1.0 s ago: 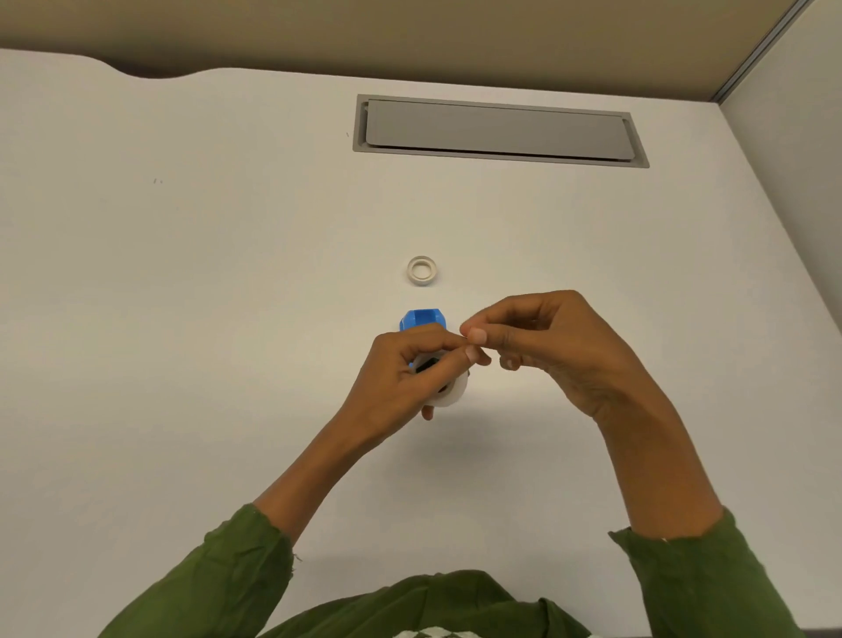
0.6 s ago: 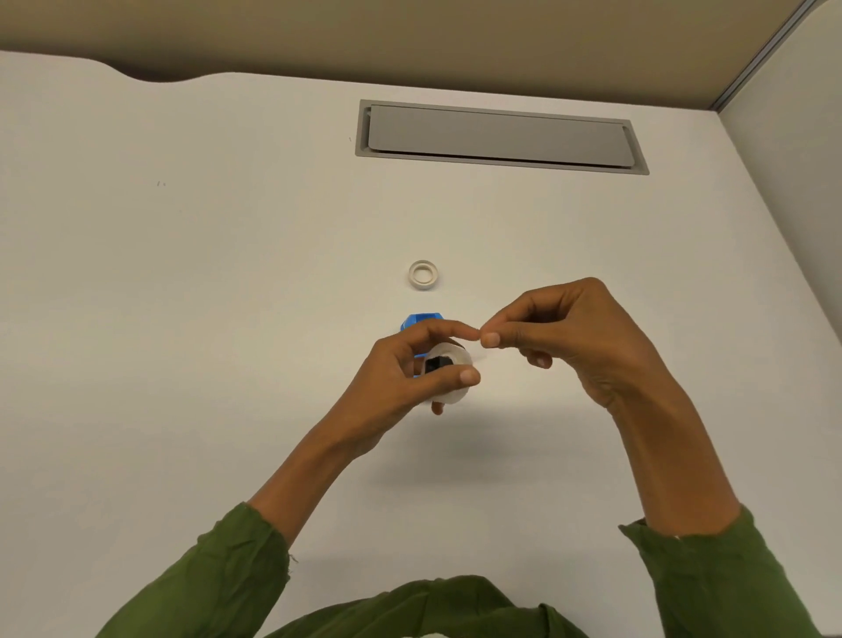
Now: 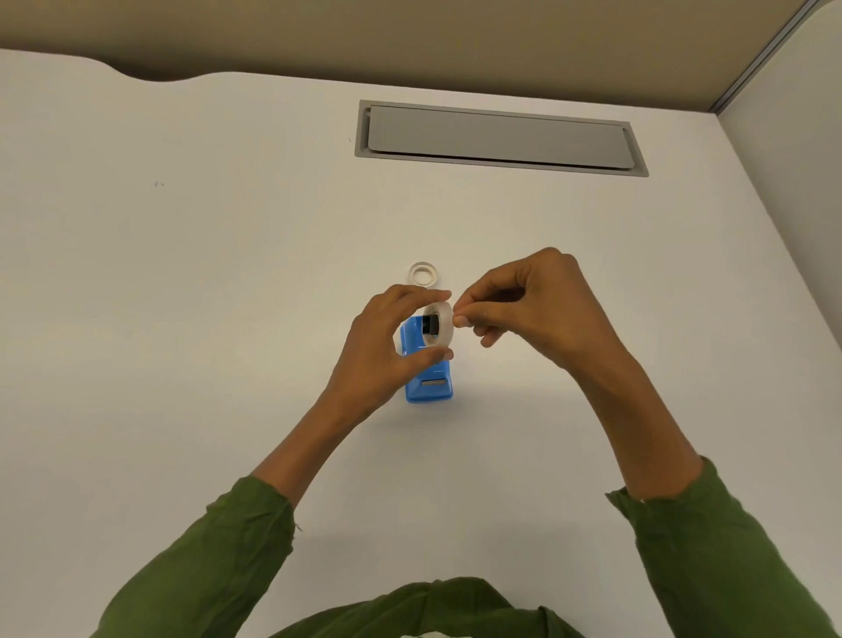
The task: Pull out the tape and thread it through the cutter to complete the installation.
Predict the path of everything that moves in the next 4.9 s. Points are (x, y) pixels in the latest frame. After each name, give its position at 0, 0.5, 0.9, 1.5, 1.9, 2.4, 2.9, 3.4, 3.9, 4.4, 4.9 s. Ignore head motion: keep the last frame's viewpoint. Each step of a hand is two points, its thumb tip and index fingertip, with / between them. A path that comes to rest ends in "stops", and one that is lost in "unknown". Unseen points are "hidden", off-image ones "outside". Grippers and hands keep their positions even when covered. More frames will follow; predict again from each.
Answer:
clear tape roll with black hub: (437, 325) (432, 330) (431, 335) stops
left hand: (454, 349)/(447, 296) (444, 348)/(430, 302) (444, 356)/(432, 307) (443, 354)/(424, 307) (440, 358)/(424, 305) (434, 356)/(432, 310) (433, 356)/(438, 312) (419, 344)/(438, 315) (433, 341)/(437, 316) (438, 349)/(439, 315) (438, 348)/(438, 316)
right hand: (455, 312)/(457, 308) (451, 328)/(449, 328) (455, 328)/(446, 327) (447, 338)/(440, 340) (446, 335)/(444, 338) (441, 381)/(442, 371) (452, 381)/(446, 362) (442, 393)/(441, 376) (451, 380)/(452, 371) (436, 371)/(438, 351) (439, 362)/(445, 363)

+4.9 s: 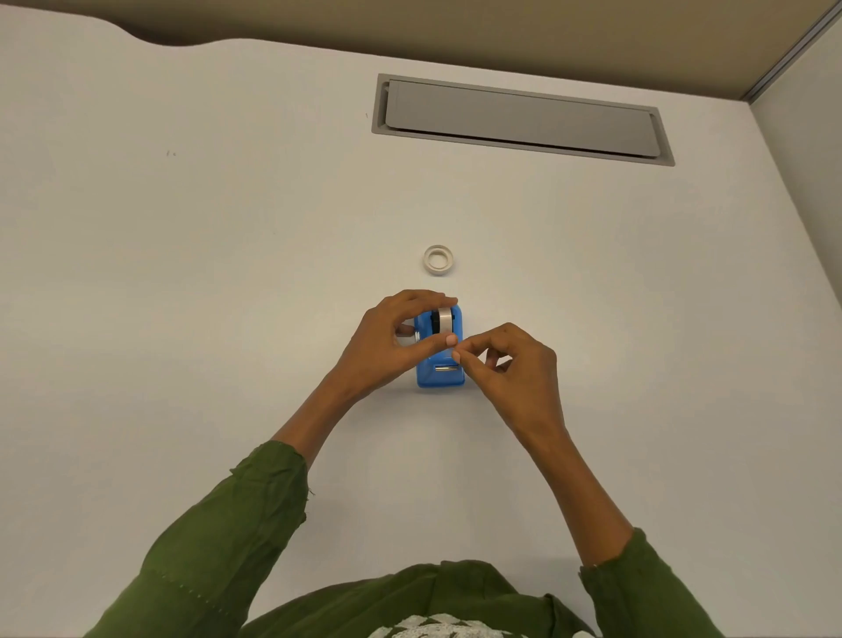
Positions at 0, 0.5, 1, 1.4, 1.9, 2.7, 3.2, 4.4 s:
left hand: (453, 333)/(454, 300) (457, 388)/(442, 295) (450, 380)/(440, 295) (451, 377)/(439, 298) (440, 387)/(439, 302) (444, 374)/(432, 299) (447, 377)/(433, 299) (440, 359)/(426, 301)
right hand: (454, 347)/(460, 348) (452, 371)/(457, 360) (455, 370)/(458, 368) (443, 375)/(451, 369) (456, 366)/(454, 377) (466, 371)/(458, 372) (483, 386)/(465, 366) (446, 377)/(443, 383)

